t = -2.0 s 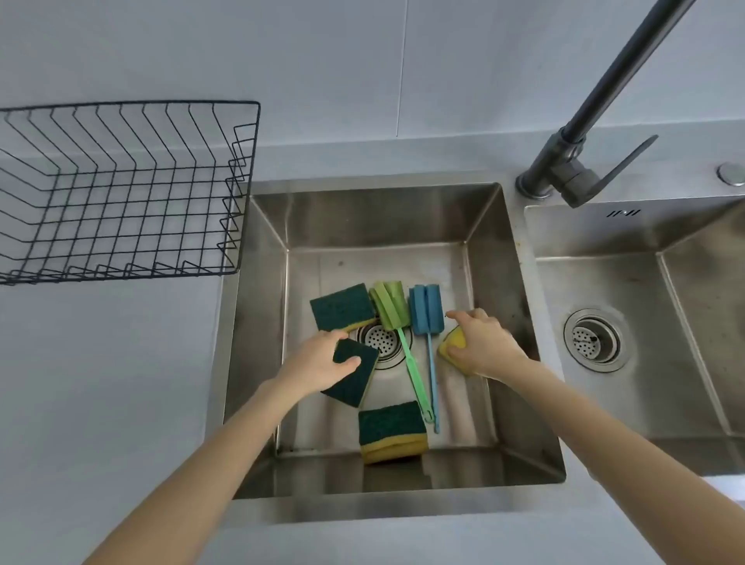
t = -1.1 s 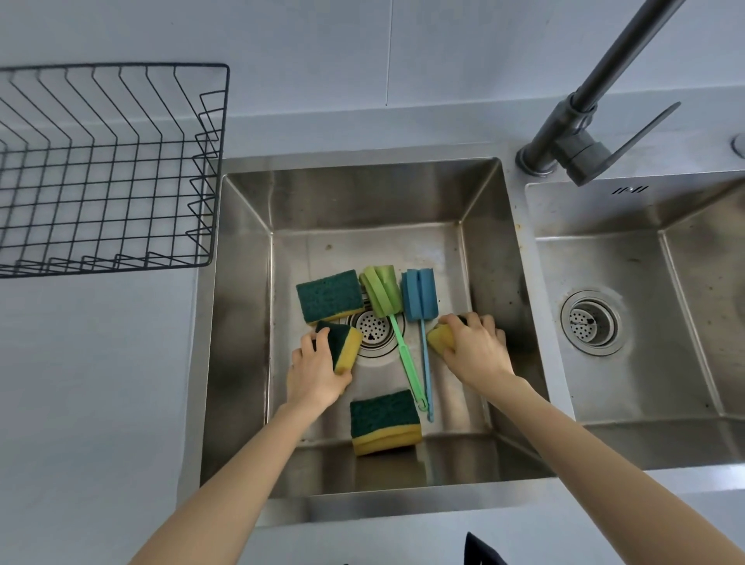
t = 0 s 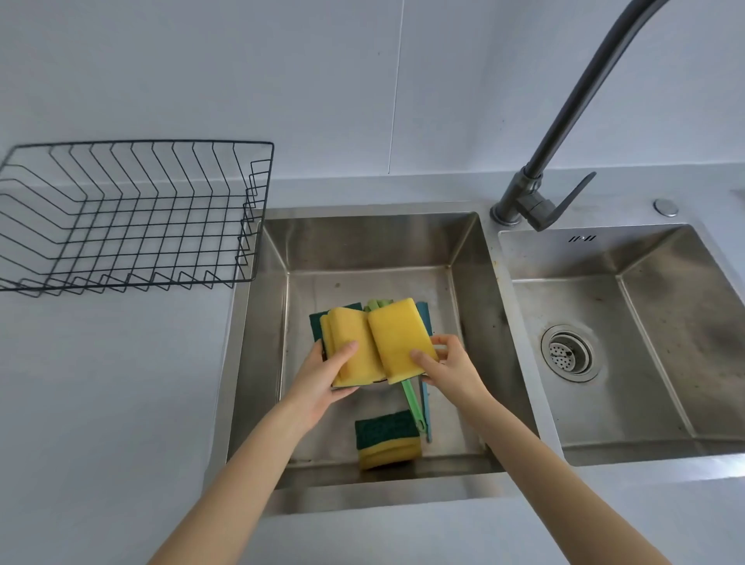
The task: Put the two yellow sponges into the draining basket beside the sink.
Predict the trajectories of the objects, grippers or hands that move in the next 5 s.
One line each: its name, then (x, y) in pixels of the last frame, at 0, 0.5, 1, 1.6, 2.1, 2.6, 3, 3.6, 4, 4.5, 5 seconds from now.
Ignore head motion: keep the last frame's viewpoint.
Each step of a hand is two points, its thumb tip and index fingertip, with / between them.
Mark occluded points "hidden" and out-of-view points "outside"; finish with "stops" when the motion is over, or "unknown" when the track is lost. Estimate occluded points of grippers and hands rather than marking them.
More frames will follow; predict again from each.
yellow sponge with green scouring side: (354, 346) (343, 348) (298, 336) (148, 286) (94, 211) (107, 197) (118, 200) (161, 201) (177, 201) stops
yellow sponge with green scouring side: (403, 339) (402, 345) (383, 336) (278, 263) (213, 166) (200, 184) (212, 197) (216, 199) (217, 199) (213, 199) (221, 200)
left hand: (358, 341)/(345, 329) (348, 350)/(332, 325) (292, 343)/(273, 316) (128, 290)/(131, 278) (62, 213)/(79, 205) (82, 199)/(94, 196) (91, 201)/(102, 199) (140, 191)/(139, 190) (172, 204)/(155, 182) (170, 208)/(156, 182) (162, 213)/(158, 184)
right hand: (410, 348)/(425, 336) (411, 351)/(424, 345) (395, 342)/(409, 343) (293, 268)/(312, 270) (222, 168)/(248, 170) (213, 187)/(220, 186) (233, 193)/(235, 179) (224, 218)/(213, 175) (222, 219)/(213, 174) (211, 220)/(206, 172) (235, 215)/(222, 183)

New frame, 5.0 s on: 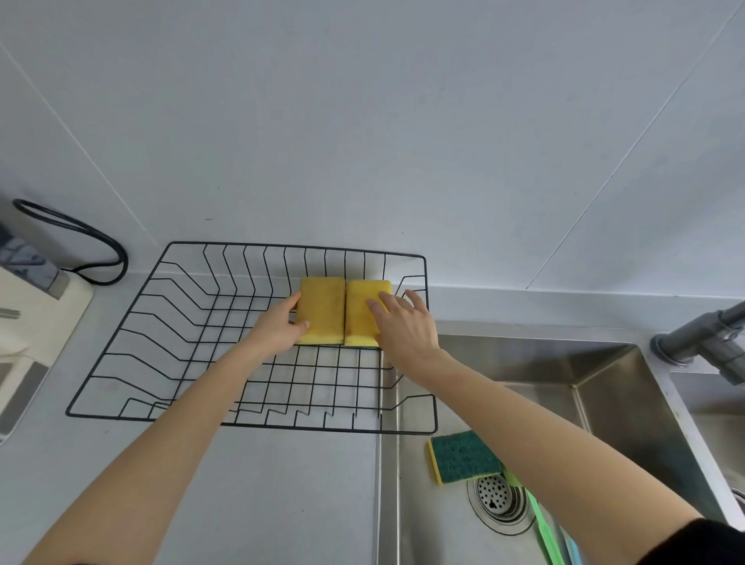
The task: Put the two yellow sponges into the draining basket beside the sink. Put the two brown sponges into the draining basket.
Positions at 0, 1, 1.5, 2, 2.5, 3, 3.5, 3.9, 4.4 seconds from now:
stained yellow-brown sponge with green scouring side: (464, 457) (464, 457) (464, 457) (464, 457) (458, 451) (450, 434) (458, 443) (471, 484) (492, 507)
dark brown sponge with green scouring side: outside outside outside outside outside outside outside (542, 527) (551, 523)
left hand: (308, 323)/(301, 288) (390, 343)/(380, 293) (551, 442)/(539, 374) (542, 507)/(526, 451) (497, 496)/(480, 441) (476, 471)/(465, 419) (474, 467)/(455, 431) (500, 488)/(473, 475) (499, 505)/(476, 481)
right hand: (382, 331)/(369, 295) (461, 371)/(458, 310) (584, 482)/(566, 409) outside/(543, 522) outside outside/(523, 561) (549, 542)/(535, 547) (578, 523)/(559, 520) (592, 514)/(571, 510)

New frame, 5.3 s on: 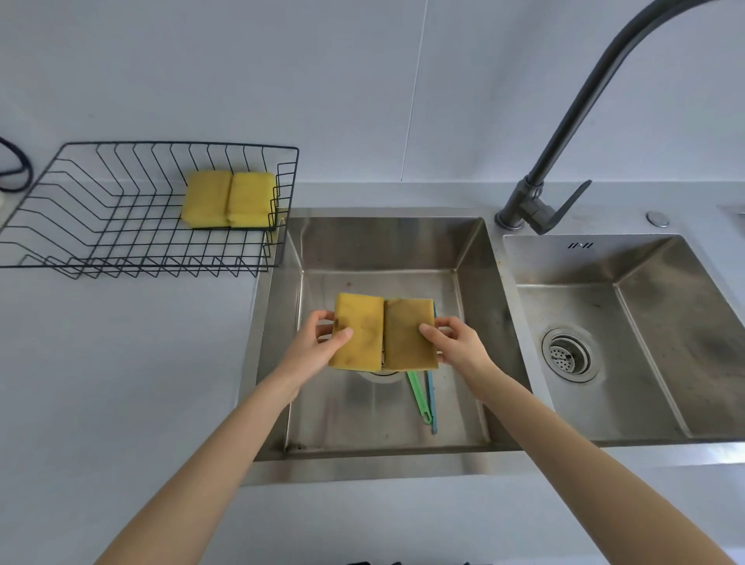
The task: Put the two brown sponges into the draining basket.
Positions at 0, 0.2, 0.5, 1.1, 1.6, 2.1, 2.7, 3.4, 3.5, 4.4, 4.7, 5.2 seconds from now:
stained yellow-brown sponge with green scouring side: (357, 332) (340, 320) (294, 300) (194, 248) (115, 215) (88, 198) (93, 205) (97, 207) (100, 206) (133, 205) stops
dark brown sponge with green scouring side: (411, 334) (402, 317) (368, 300) (286, 245) (204, 187) (143, 176) (157, 200) stops
left hand: (350, 325)/(336, 312) (326, 315)/(315, 300) (269, 299)/(261, 285) (148, 244)/(147, 235) (56, 198)/(58, 194) (33, 180)/(36, 180) (44, 187)/(46, 188) (55, 190)/(53, 190) (58, 189)/(56, 189) (131, 196)/(110, 177) stops
right hand: (419, 320)/(426, 322) (412, 305)/(419, 307) (380, 287)/(388, 291) (298, 231)/(308, 237) (214, 174)/(220, 181) (155, 161)/(166, 171) (164, 184)/(177, 178) (159, 223)/(151, 177) (159, 221)/(153, 175) (159, 223)/(155, 180) (160, 223)/(157, 180) (158, 224)/(152, 175)

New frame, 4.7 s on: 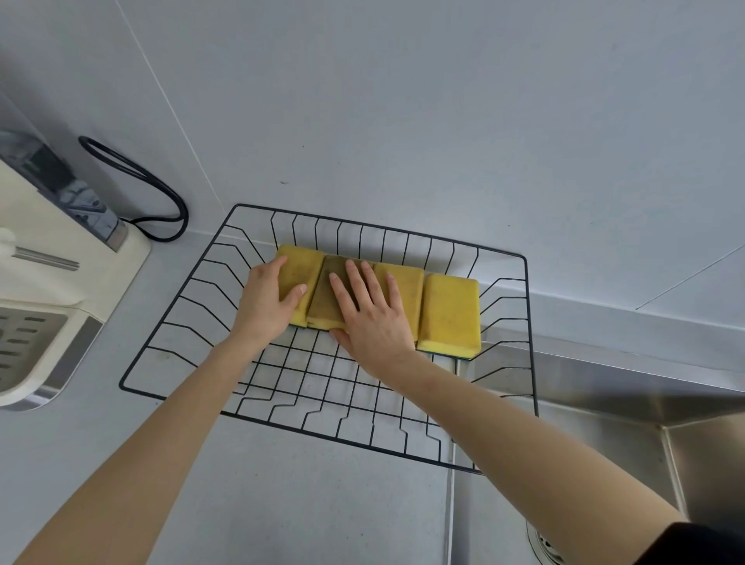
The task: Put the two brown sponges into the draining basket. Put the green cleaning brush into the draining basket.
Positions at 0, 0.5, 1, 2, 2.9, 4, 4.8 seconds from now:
green sponge-head cleaning brush: (606, 559) (606, 559) (606, 559) (606, 559) (606, 559) (628, 554) (696, 444)
left hand: (305, 283)/(283, 252) (305, 286)/(282, 257) (342, 287)/(321, 238) (684, 512)/(666, 399) (630, 541)/(636, 483) (589, 512)/(605, 475) (634, 455)/(636, 392)
right hand: (329, 326)/(335, 269) (333, 332)/(336, 266) (385, 341)/(396, 263) (709, 519)/(724, 425) outside outside/(633, 562) outside

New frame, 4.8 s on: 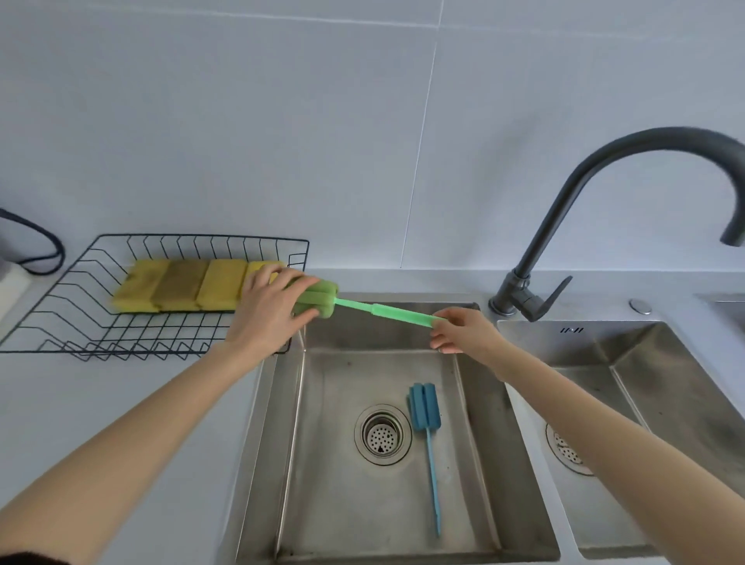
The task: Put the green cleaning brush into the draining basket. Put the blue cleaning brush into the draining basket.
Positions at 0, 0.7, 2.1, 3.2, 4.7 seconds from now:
green sponge-head cleaning brush: (355, 305) (282, 289) (286, 293) stops
blue sponge-head cleaning brush: (430, 448) (430, 448) (430, 448) (425, 451) (401, 400)
left hand: (314, 313)/(313, 281) (247, 315)/(234, 289) (286, 288)/(280, 258) (412, 418)/(429, 390) (368, 401)/(387, 371)
right hand: (434, 323)/(426, 322) (346, 260)/(336, 262) (375, 284)/(377, 278) (436, 464)/(441, 462) (443, 405)/(432, 399)

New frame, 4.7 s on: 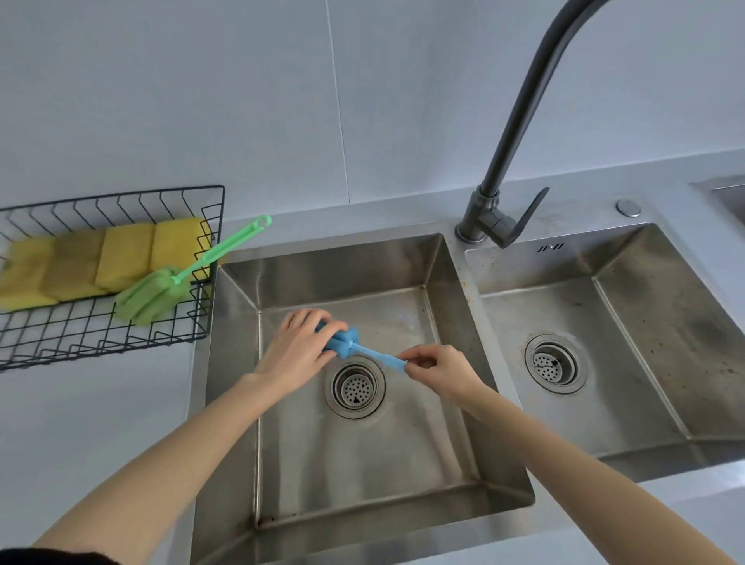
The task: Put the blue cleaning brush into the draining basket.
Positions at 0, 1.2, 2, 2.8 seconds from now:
blue sponge-head cleaning brush: (368, 353) (156, 267) (162, 294) (160, 308)
left hand: (325, 366)/(340, 332) (137, 290)/(126, 251) (152, 318)/(148, 296) (150, 324)/(152, 292)
right hand: (406, 361)/(395, 355) (285, 219)/(274, 216) (252, 252)/(249, 251) (244, 264)/(245, 256)

